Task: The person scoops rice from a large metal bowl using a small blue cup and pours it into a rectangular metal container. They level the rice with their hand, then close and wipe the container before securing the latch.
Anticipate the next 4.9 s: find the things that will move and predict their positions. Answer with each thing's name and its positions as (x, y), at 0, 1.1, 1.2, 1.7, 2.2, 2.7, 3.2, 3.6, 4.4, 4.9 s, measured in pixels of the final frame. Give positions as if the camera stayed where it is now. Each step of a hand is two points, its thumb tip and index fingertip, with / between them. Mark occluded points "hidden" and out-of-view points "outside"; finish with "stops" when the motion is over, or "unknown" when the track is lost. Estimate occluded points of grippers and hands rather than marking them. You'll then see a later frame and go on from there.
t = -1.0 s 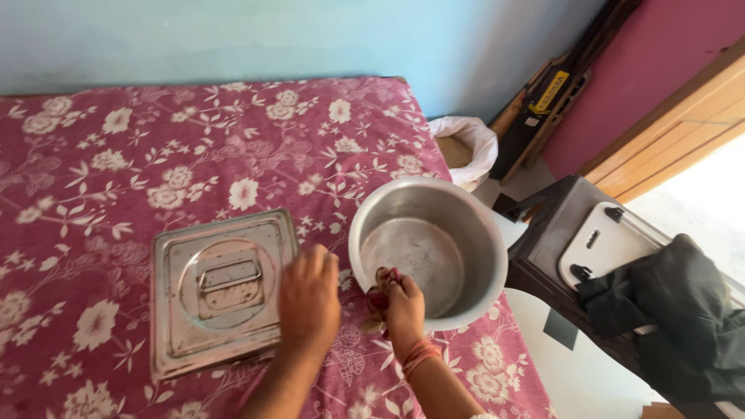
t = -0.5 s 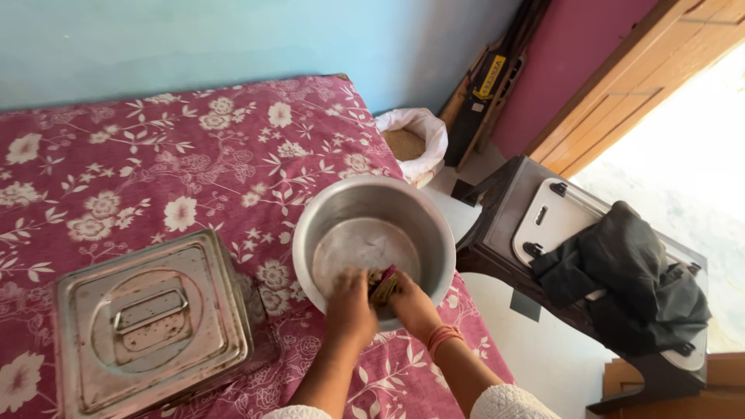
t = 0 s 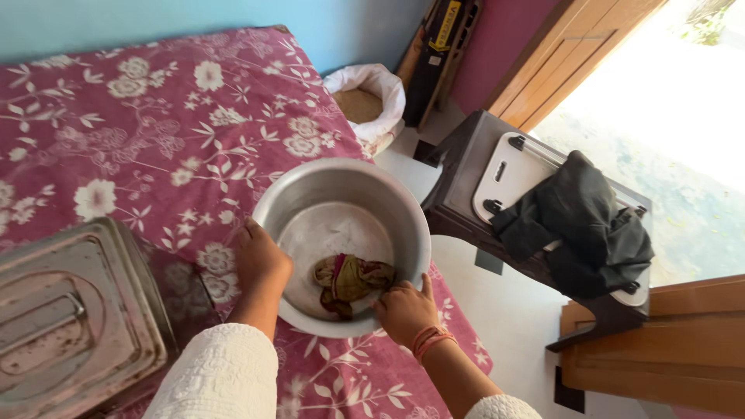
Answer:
rectangular steel container with lid handle: (64, 326) (64, 326) (72, 369) (74, 337) (89, 328) (88, 326) (51, 362) outside outside outside
large round metal bowl: (340, 247) (382, 272) stops
left hand: (280, 251)/(247, 220) (30, 373)/(27, 349) (35, 372)/(31, 349) (54, 337)/(76, 323) (61, 321)/(78, 322) (36, 330)/(65, 319) (8, 365)/(39, 360) outside outside outside
right hand: (375, 302)/(385, 313) (97, 344)/(63, 311) (86, 358)/(65, 315) (91, 312)/(108, 314) (67, 297)/(75, 293) (84, 289)/(120, 294) (25, 322)/(74, 336) outside outside outside

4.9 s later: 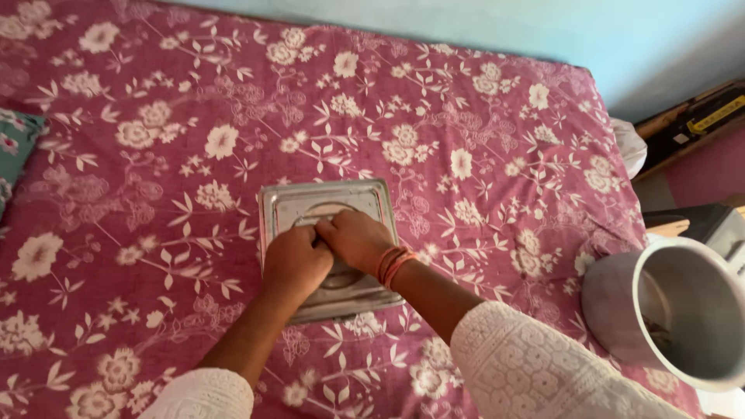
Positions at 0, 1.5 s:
rectangular steel container with lid handle: (331, 249) (358, 303)
left hand: (322, 244)/(320, 248) (333, 269)/(333, 267)
right hand: (319, 223)/(333, 238) (386, 307)/(390, 278)

